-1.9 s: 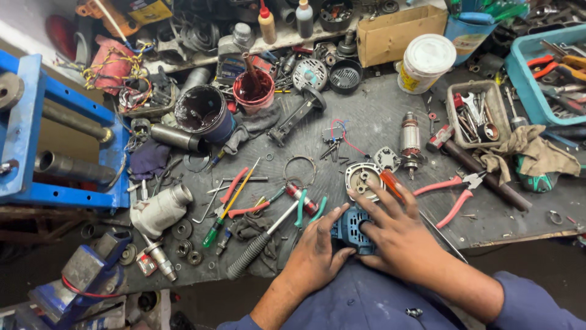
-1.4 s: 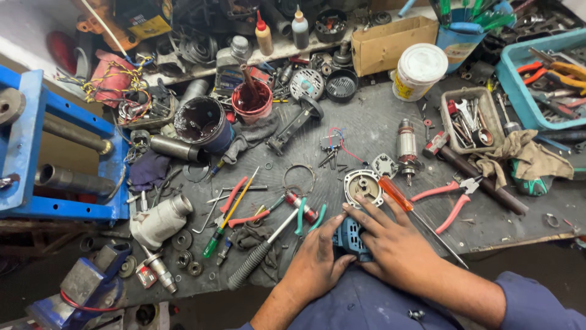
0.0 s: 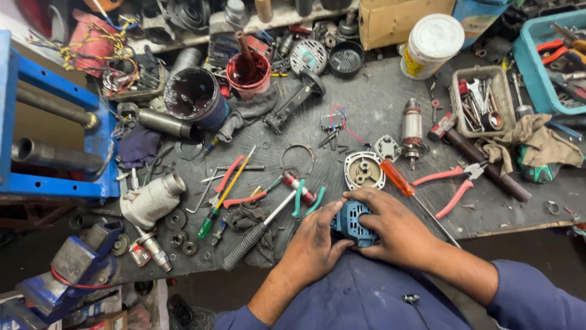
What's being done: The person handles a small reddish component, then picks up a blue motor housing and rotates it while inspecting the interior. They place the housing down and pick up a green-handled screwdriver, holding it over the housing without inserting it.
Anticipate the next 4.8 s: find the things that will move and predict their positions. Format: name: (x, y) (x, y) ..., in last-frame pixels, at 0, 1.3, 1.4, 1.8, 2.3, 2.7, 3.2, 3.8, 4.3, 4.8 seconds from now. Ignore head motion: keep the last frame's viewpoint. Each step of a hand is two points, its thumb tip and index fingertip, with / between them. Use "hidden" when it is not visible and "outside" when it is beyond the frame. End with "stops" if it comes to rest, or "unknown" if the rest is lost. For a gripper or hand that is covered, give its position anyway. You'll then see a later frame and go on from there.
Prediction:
blue motor housing: (354, 223) (365, 223) (368, 225) (360, 245) (363, 258) (358, 231) (344, 231) (361, 219) (360, 212) (361, 208)
left hand: (350, 246)/(338, 204) (354, 253)/(350, 199) (354, 253)/(353, 200) (340, 275)/(348, 236) (346, 284)/(352, 259) (348, 260)/(334, 209) (326, 275)/(313, 232) (340, 265)/(338, 238) (325, 252)/(329, 229) (323, 226)/(326, 201)
right hand: (363, 251)/(366, 230) (366, 256)/(376, 222) (359, 256)/(391, 204) (353, 283)/(379, 242) (356, 305)/(386, 271) (329, 266)/(387, 226) (342, 272)/(334, 220) (348, 263)/(367, 226) (354, 242)/(367, 215) (358, 237)/(368, 205)

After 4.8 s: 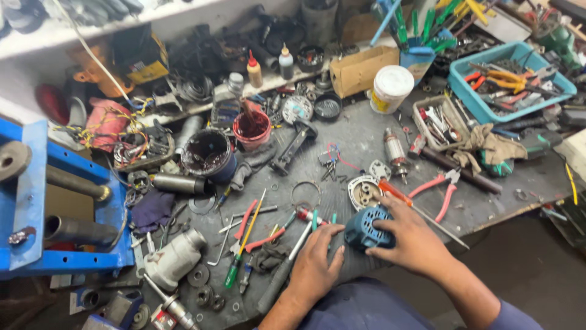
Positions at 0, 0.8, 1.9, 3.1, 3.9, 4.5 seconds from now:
blue motor housing: (368, 229) (368, 232) (367, 227) (364, 220) (345, 237) (346, 240)
left hand: (342, 250)/(339, 226) (369, 256)/(366, 211) (372, 255)/(364, 217) (365, 246)/(361, 214) (343, 271)/(353, 216) (348, 277)/(358, 225)
right hand: (372, 255)/(373, 225) (367, 259)/(366, 230) (377, 251)/(368, 223) (357, 248)/(366, 190) (353, 260)/(362, 213) (356, 261)/(360, 218)

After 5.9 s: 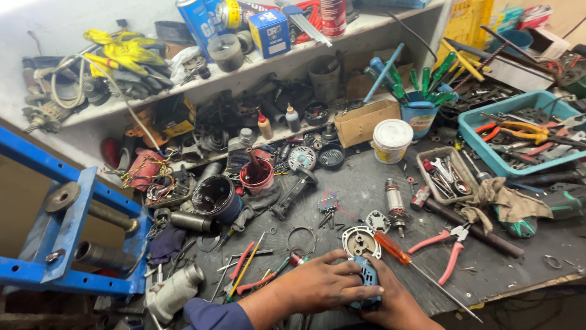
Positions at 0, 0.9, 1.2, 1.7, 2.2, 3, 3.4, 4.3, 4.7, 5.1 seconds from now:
blue motor housing: (363, 282) (368, 279) (365, 280) (363, 284) (350, 287) (344, 299) (338, 300) (338, 302) (343, 302) (350, 300)
left hand: (345, 308)/(381, 290) (358, 308)/(383, 259) (357, 303)/(381, 260) (351, 299)/(382, 256) (351, 310)/(383, 273) (338, 329)/(362, 280) (334, 325)/(360, 295) (339, 324)/(375, 317) (339, 325)/(380, 323) outside/(373, 306)
right hand: (360, 314)/(365, 252) (362, 314)/(369, 257) (365, 310)/(360, 249) (364, 313)/(356, 255) (356, 320)/(349, 259) outside/(351, 270) outside/(344, 274) (342, 313)/(345, 273) (344, 329)/(352, 278) outside/(358, 275)

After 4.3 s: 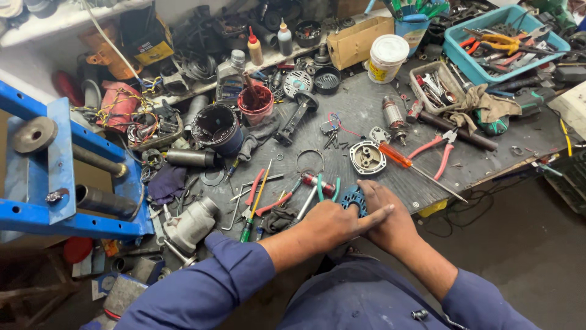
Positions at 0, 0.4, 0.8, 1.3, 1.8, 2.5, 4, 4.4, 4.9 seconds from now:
blue motor housing: (353, 204) (359, 204) (363, 202) (370, 190) (373, 190) (364, 196) stops
left hand: (355, 223)/(390, 208) (356, 223)/(396, 211) (364, 228)/(390, 198) (374, 218)/(402, 193) (369, 206)/(403, 181) (365, 222)/(350, 177) stops
right hand: (356, 214)/(359, 178) (358, 227)/(365, 182) (363, 231)/(368, 181) (370, 217)/(371, 170) (370, 216)/(369, 175) (375, 222)/(370, 194) (377, 221)/(366, 198) (379, 223)/(368, 198) (390, 216)/(370, 196)

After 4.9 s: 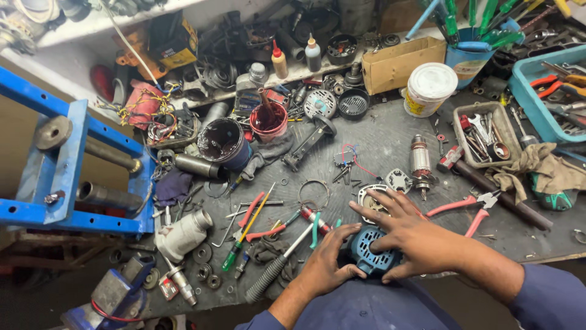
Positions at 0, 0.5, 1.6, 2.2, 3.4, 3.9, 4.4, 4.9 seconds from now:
blue motor housing: (371, 250) (374, 248) (379, 246) (386, 242) (400, 243) (395, 239) stops
left hand: (365, 278)/(357, 226) (369, 272)/(359, 225) (371, 285)/(374, 244) (375, 274)/(383, 239) (397, 253)/(420, 235) (383, 251)/(433, 228) (383, 254)/(435, 226) (376, 263)/(431, 222)
right hand: (389, 282)/(372, 252) (381, 277)/(375, 248) (380, 272)/(380, 241) (390, 269)/(387, 236) (368, 259)/(398, 206) (367, 261)/(402, 206) (368, 264)/(404, 203) (367, 265)/(399, 206)

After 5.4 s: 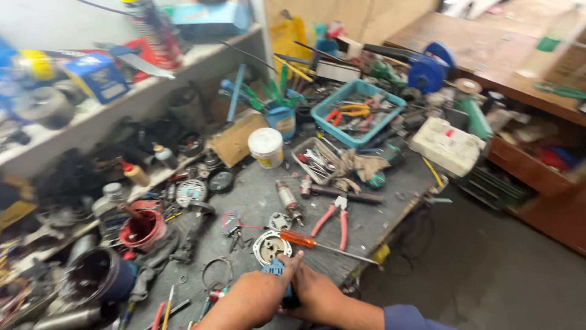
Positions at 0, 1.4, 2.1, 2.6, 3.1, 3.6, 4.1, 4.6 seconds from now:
blue motor housing: (281, 280) (270, 275) (272, 279) (275, 281) (274, 281) (274, 279) (271, 280) (269, 282)
left hand: (275, 306)/(294, 250) (281, 296)/(292, 256) (283, 302)/(289, 253) (281, 307)/(272, 248) (281, 307)/(276, 249) (280, 306)/(273, 246) (281, 298)/(295, 263) (283, 298)/(300, 265)
right hand: (276, 315)/(279, 252) (275, 306)/(263, 251) (282, 307)/(263, 269) (285, 304)/(262, 258) (283, 304)/(263, 258) (282, 304)/(262, 255) (284, 303)/(266, 264) (281, 301)/(263, 269)

